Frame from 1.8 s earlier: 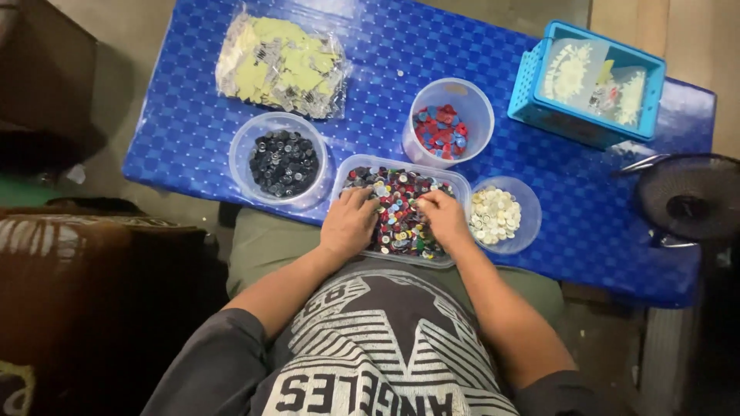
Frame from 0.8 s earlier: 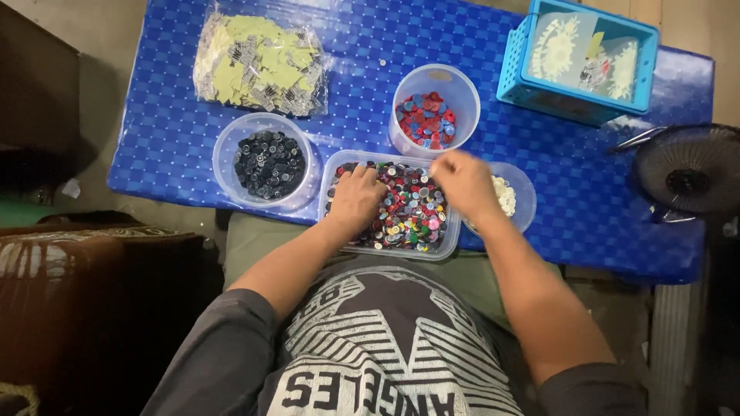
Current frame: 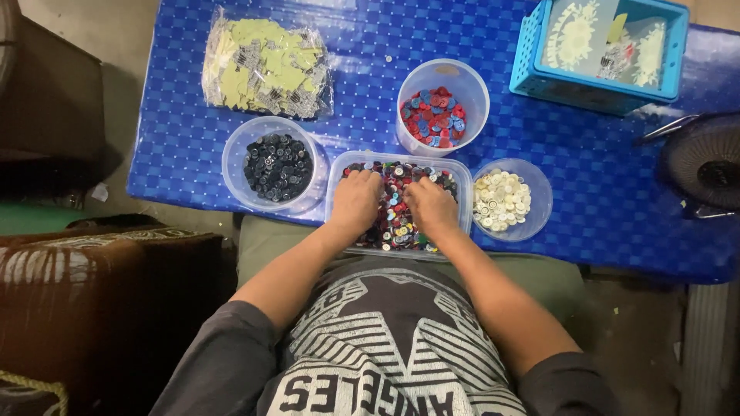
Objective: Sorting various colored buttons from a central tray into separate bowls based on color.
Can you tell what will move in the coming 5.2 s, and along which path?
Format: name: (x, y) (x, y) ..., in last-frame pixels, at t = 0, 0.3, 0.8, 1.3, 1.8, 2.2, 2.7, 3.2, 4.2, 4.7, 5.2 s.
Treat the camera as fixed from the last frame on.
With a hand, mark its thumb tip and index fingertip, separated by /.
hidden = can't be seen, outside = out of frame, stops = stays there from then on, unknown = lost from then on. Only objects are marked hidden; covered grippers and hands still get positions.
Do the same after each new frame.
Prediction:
small colored button: hidden (379, 183) (374, 179) (406, 154) (430, 118) (432, 118) (440, 99) hidden hidden hidden hidden
small red button: hidden hidden hidden hidden (428, 206) (430, 208) (424, 215) (456, 122) hidden hidden hidden
left hand: (379, 186)/(374, 189) (380, 186)/(383, 189) (377, 186)/(375, 188) (406, 160)/(404, 160) (430, 122)/(430, 123) (431, 122)/(431, 124) (436, 112)/(437, 103) (377, 191)/(378, 190) (374, 197)/(369, 198) (373, 204)/(369, 201) (376, 192)/(374, 189)
right hand: (406, 199)/(408, 197) (412, 197)/(409, 193) (408, 203)/(413, 201) (401, 204)/(404, 201) (428, 203)/(428, 205) (432, 208)/(427, 205) (424, 215)/(424, 216) (455, 141)/(455, 124) (416, 208)/(412, 203) (416, 205)/(412, 201) (404, 203)/(408, 204)

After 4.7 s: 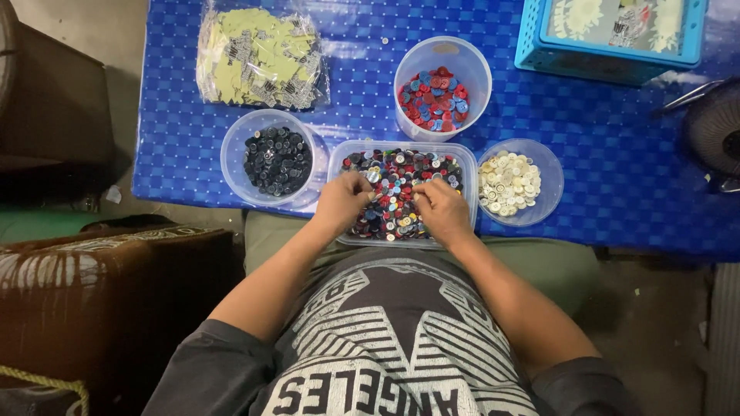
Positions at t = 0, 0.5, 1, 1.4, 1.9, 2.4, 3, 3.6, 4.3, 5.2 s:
small blue button: (372, 194) (374, 181) (427, 104) hidden hidden hidden hidden hidden hidden hidden
small pinkish-red button: hidden hidden (431, 198) (462, 109) hidden hidden hidden hidden hidden hidden
small pale button: hidden hidden hidden hidden hidden hidden hidden (416, 204) (426, 192) hidden
left hand: (373, 196)/(369, 193) (375, 185)/(372, 181) (423, 114)/(428, 97) (373, 191)/(374, 186) (382, 198)/(378, 200) (403, 149)/(397, 144) (375, 205)/(369, 201) (375, 202)/(371, 203) (367, 192)/(364, 194) (393, 170)/(391, 162)
right hand: (417, 196)/(413, 192) (406, 193)/(410, 194) (431, 202)/(430, 199) (469, 118)/(470, 107) (427, 194)/(424, 186) (420, 199)/(420, 192) (393, 200)/(394, 197) (421, 198)/(417, 196) (430, 184)/(429, 181) (421, 195)/(420, 186)

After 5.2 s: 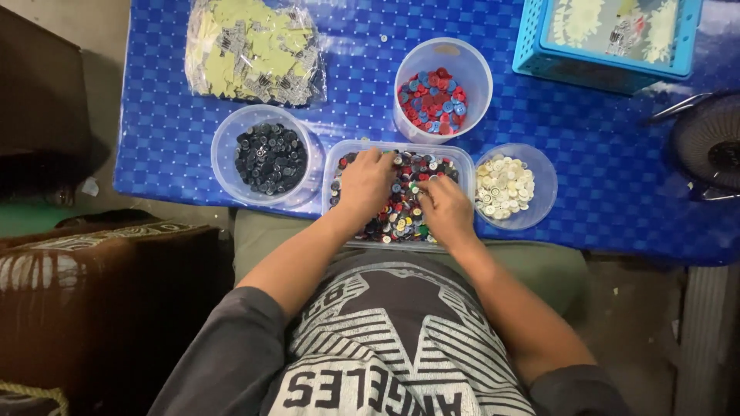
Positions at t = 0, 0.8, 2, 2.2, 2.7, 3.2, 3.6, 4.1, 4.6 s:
small blue button: hidden hidden hidden hidden (366, 187) (387, 173) (409, 144) (389, 133) hidden
small red button: hidden hidden hidden hidden (403, 199) (424, 202) (460, 113) hidden hidden
left hand: (392, 170)/(390, 162) (398, 188)/(397, 188) (371, 193)/(367, 197) (373, 193)/(367, 192) (366, 185)/(365, 187) (388, 175)/(385, 177) (409, 147)/(401, 148) (391, 137)/(389, 127) (366, 192)/(365, 194)
right hand: (419, 196)/(418, 187) (406, 189)/(403, 184) (415, 197)/(414, 191) (408, 203)/(407, 197) (403, 200)/(406, 200) (426, 202)/(426, 203) (456, 127)/(461, 117) (396, 202)/(394, 196) (402, 201)/(403, 201)

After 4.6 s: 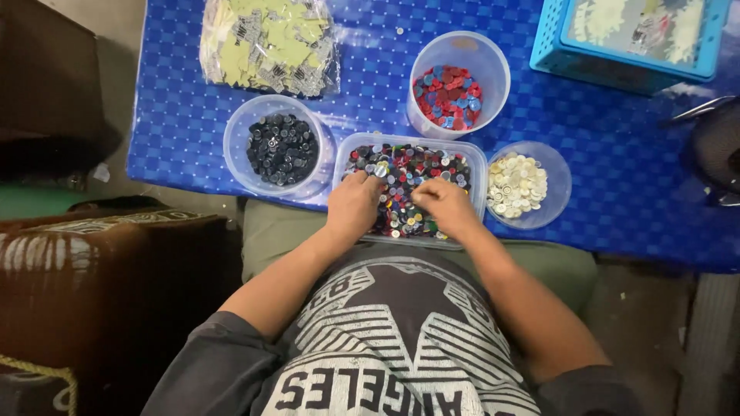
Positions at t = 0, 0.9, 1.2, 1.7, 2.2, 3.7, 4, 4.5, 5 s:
small red button: (414, 193) (466, 132) hidden hidden hidden hidden hidden hidden hidden
small red button: hidden hidden hidden hidden hidden (430, 200) (434, 197) (460, 128) hidden
small black button: hidden hidden hidden hidden hidden (391, 183) (389, 192) (375, 180) (297, 157)
left hand: (377, 188)/(375, 189) (381, 184)/(378, 188) (402, 177)/(399, 181) (384, 172)/(380, 169) (393, 181)/(389, 182) (387, 183)/(393, 179) (385, 191)/(388, 182) (374, 181)/(379, 183) (296, 155)/(302, 158)
right hand: (413, 198)/(413, 198) (464, 144)/(466, 131) (442, 193)/(439, 182) (416, 197)/(420, 196) (460, 152)/(458, 149) (432, 203)/(431, 198) (435, 198)/(432, 195) (457, 143)/(457, 128) (441, 187)/(438, 181)

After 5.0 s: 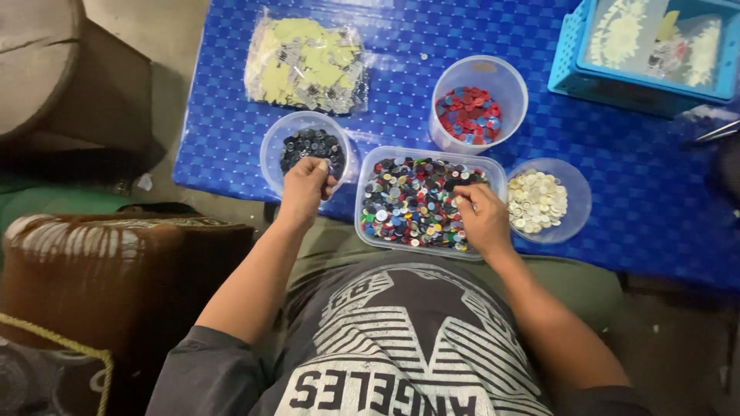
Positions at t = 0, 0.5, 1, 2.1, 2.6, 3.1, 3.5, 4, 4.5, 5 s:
small dark button: hidden (401, 195) (434, 198) hidden hidden hidden hidden hidden hidden hidden
small black button: hidden hidden hidden hidden (460, 200) (457, 203) (446, 210) (440, 209) (440, 213) (455, 175)
left hand: (324, 164)/(329, 167) (393, 186)/(398, 190) (431, 197)/(435, 200) (413, 209)/(414, 195) (414, 201)/(408, 201) (412, 200)/(407, 202) (445, 215)/(445, 203) (434, 213)/(438, 207) (438, 219)/(434, 211) (452, 185)/(451, 177)
right hand: (458, 198)/(455, 192) (405, 202)/(403, 193) (433, 201)/(430, 201) (446, 213)/(447, 196) (466, 202)/(459, 201) (461, 204)/(456, 200) (448, 209)/(448, 210) (451, 211)/(442, 209) (445, 217)/(440, 212) (461, 172)/(460, 175)

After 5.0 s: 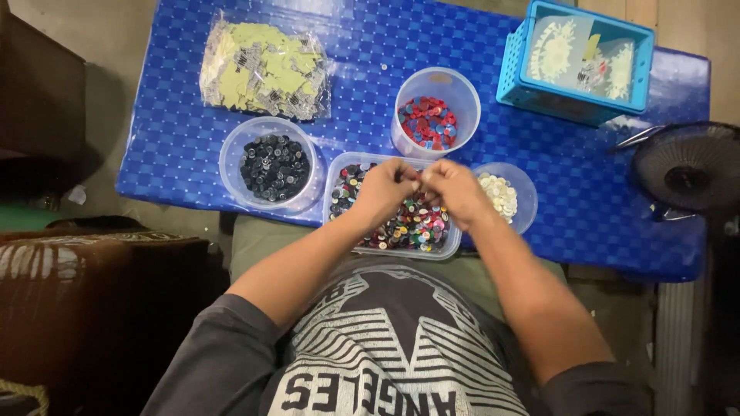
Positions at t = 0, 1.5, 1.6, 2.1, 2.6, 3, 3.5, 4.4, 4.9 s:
small black button: (419, 178) (245, 155) hidden hidden hidden hidden hidden hidden hidden
small dark red button: hidden hidden hidden hidden (428, 206) (415, 207) (425, 196) (443, 178) (459, 125)
left hand: (416, 187)/(415, 180) (245, 160)/(243, 145) (262, 170)/(260, 154) (366, 205)/(365, 197) (377, 204)/(371, 202) (409, 212)/(405, 207) (298, 175)/(287, 164) (378, 205)/(377, 200) (358, 209)/(356, 204)
right hand: (424, 175)/(423, 178) (334, 178)/(324, 154) (370, 181)/(362, 168) (412, 210)/(416, 207) (429, 208)/(424, 207) (420, 208)/(417, 209) (429, 197)/(424, 200) (445, 175)/(447, 175) (463, 124)/(457, 128)

